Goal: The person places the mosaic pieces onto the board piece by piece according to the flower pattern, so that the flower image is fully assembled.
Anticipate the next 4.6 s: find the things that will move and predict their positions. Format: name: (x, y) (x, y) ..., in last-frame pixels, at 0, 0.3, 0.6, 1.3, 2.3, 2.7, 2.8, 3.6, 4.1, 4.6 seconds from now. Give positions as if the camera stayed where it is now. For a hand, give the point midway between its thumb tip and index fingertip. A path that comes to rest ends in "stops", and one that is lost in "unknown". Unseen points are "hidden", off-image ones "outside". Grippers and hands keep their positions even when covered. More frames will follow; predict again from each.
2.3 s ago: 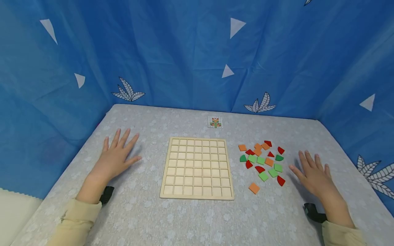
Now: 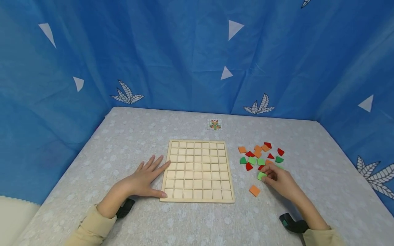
light green square tile: (262, 176) (258, 176) (258, 173) (233, 167) (198, 188) (198, 189) (198, 190) (198, 192) stops
right hand: (263, 178) (261, 175) (261, 172) (236, 167) (200, 187) (199, 190) (199, 190) (199, 194) stops

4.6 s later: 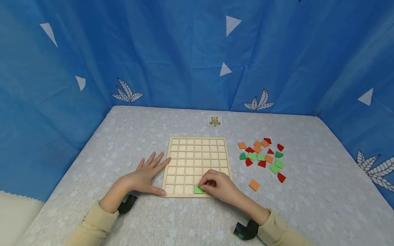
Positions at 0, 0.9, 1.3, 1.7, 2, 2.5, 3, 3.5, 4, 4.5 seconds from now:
light green square tile: (252, 156) (252, 156) (252, 156) (252, 156) (252, 156) (252, 156) (251, 156) (249, 156) (245, 153) (220, 156)
right hand: (198, 189) (200, 186) (229, 154) (258, 146) (257, 151) (256, 157) (253, 158) (253, 157) (250, 152) (224, 155)

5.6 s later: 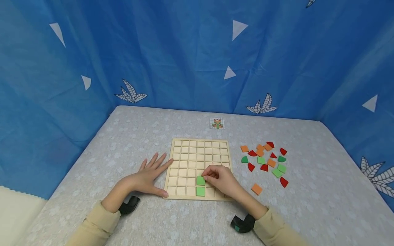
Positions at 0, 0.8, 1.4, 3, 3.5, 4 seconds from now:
light green square tile: (262, 161) (262, 161) (262, 161) (261, 159) (260, 159) (251, 152)
right hand: (203, 180) (202, 179) (215, 164) (264, 160) (264, 157) (254, 151)

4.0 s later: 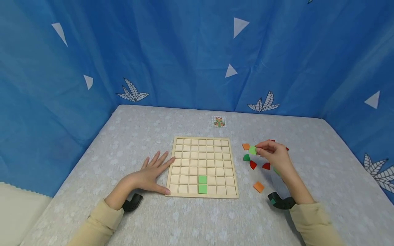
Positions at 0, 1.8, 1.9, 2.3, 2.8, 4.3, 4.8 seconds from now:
light green square tile: (252, 150) (202, 170) stops
right hand: (256, 149) (204, 169) (204, 169) (205, 170) (204, 170) (243, 170) (257, 181)

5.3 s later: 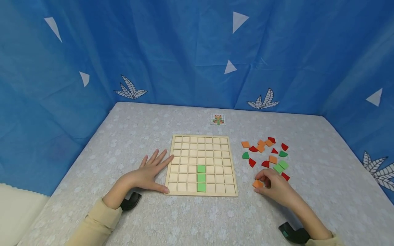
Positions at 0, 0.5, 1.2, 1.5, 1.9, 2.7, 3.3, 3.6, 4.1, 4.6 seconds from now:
orange square tile: (258, 184) (257, 182) (234, 171) (218, 171) (213, 172) (211, 178) stops
right hand: (256, 187) (255, 185) (236, 171) (222, 169) (216, 171) (212, 177) (238, 144) (246, 139) (246, 145) (246, 145)

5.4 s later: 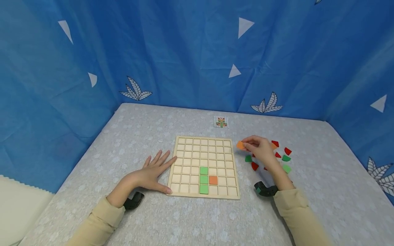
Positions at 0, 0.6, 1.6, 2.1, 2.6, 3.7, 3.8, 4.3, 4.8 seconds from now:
orange square tile: (241, 146) (208, 162) (194, 179) stops
right hand: (243, 144) (210, 161) (195, 177) (196, 174) (236, 155) (276, 162) (275, 162) (276, 163) (275, 154)

